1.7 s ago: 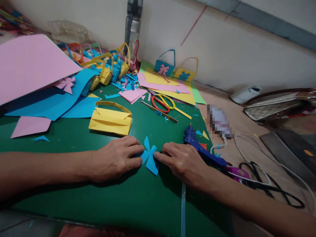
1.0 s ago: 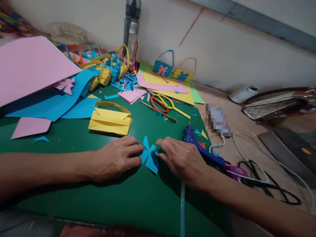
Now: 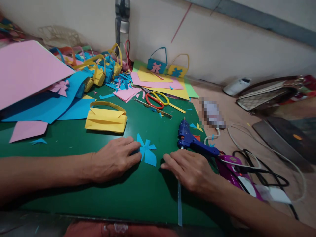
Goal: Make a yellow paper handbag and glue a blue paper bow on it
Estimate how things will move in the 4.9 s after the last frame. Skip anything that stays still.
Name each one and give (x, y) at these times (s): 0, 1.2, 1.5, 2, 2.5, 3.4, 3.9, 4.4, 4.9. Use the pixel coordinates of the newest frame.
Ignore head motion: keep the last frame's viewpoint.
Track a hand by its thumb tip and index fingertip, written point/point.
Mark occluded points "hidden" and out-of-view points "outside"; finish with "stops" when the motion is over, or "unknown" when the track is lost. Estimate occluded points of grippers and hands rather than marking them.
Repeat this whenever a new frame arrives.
left hand: (135, 158)/(137, 158) (147, 160)/(143, 161) (143, 153)/(140, 157) (144, 156)/(143, 159) (144, 182)/(145, 163) (144, 184)/(145, 164) (144, 186)/(146, 163) (143, 185)/(145, 165) (144, 188)/(150, 159)
right hand: (165, 162)/(164, 159) (157, 162)/(155, 160) (157, 157)/(156, 150) (156, 154)/(155, 159) (153, 152)/(153, 158) (153, 150)/(155, 159) (153, 149)/(155, 159) (152, 150)/(155, 159) (153, 151)/(153, 151)

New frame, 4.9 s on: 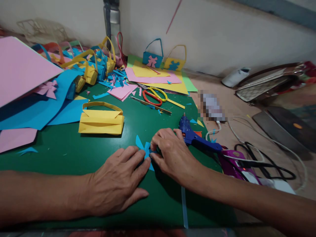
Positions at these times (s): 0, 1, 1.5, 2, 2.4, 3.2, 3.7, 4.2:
blue paper bow: (146, 151) (146, 152) (146, 152) (147, 152) (146, 152) (148, 153) (148, 148) (149, 145)
left hand: (147, 192)/(151, 161) (148, 188)/(150, 160) (147, 186)/(150, 161) (148, 185)/(151, 160) (148, 189)/(150, 161) (142, 167)/(152, 161) (141, 163)/(143, 154) (142, 165)/(143, 157)
right hand: (154, 152)/(153, 151) (169, 155)/(151, 155) (160, 152)/(148, 155) (164, 140)/(150, 142) (164, 145)/(169, 153) (159, 161)/(156, 159) (159, 146)/(161, 149) (163, 162)/(158, 154)

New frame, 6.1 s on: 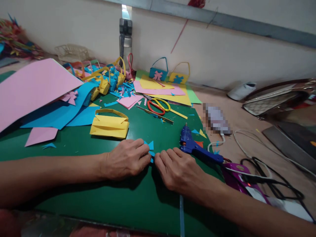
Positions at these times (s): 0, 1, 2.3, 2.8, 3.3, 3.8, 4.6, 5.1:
left hand: (149, 158)/(145, 159) (148, 155)/(146, 161) (146, 161)/(144, 158) (145, 164)/(143, 163) (147, 165)/(148, 162) (147, 154)/(147, 158) (147, 154)/(146, 157) (147, 163)/(145, 164)
right hand: (159, 160)/(159, 161) (157, 146)/(155, 155) (156, 153)/(155, 158) (154, 156)/(157, 162) (155, 156)/(157, 160) (154, 156)/(155, 161) (154, 156)/(155, 160) (160, 159)/(160, 164)

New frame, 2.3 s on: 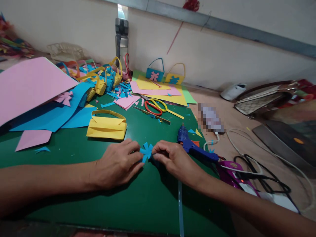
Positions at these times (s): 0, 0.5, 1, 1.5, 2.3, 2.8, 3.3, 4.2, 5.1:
blue paper bow: (147, 153) (148, 151) (147, 149) (149, 146) (150, 151) (150, 152) (151, 151) stops
left hand: (144, 162)/(143, 159) (144, 165)/(142, 164) (146, 166)/(147, 163) (146, 154)/(146, 158) (146, 155)/(144, 158) (146, 164)/(144, 165) (145, 155)/(141, 156) (142, 160)/(144, 159) (143, 159)/(145, 159)
right hand: (155, 154)/(154, 159) (153, 157)/(156, 162) (154, 157)/(156, 160) (152, 157)/(154, 161) (152, 156)/(154, 161) (159, 160)/(159, 164) (165, 155)/(165, 166) (158, 156)/(160, 160) (159, 153)/(160, 159)

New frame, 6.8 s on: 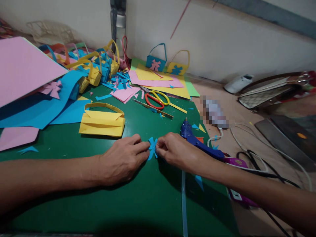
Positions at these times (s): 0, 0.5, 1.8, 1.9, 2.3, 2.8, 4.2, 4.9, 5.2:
left hand: (144, 159)/(145, 158) (144, 158)/(145, 157) (151, 166)/(155, 157) (151, 166)/(155, 157) (150, 169)/(155, 158) (150, 169)/(155, 157) (150, 170)/(154, 157) stops
right hand: (161, 149)/(162, 157) (160, 150)/(160, 155) (163, 142)/(164, 148) (166, 140)/(165, 146) (162, 148)/(165, 156) (163, 154)/(165, 165) (161, 147)/(158, 152) (164, 149)/(158, 150) (163, 147)/(158, 149)

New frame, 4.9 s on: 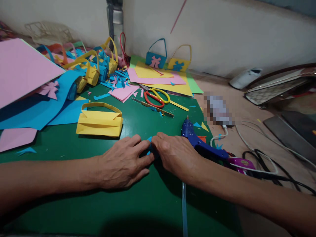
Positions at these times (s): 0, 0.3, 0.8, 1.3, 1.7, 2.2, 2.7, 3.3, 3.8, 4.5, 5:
blue paper bow: (151, 145) (151, 145) (157, 147) (158, 148) (158, 148) (157, 146) (157, 146) (159, 151) (158, 150) (157, 147) (157, 146)
blue hot glue gun: (195, 139) (195, 139) (195, 139) (195, 139) (195, 139) (195, 139) (195, 139) (196, 142) (239, 136) (202, 169) (201, 167)
right hand: (164, 149)/(157, 150) (163, 147)/(157, 149) (175, 166)/(160, 159) (170, 163)/(159, 161) (170, 163)/(160, 162) (167, 157)/(155, 151) (172, 155)/(156, 152) (207, 151)/(204, 139) (227, 148)/(219, 146) (202, 184)/(197, 186) (200, 182)/(200, 189)

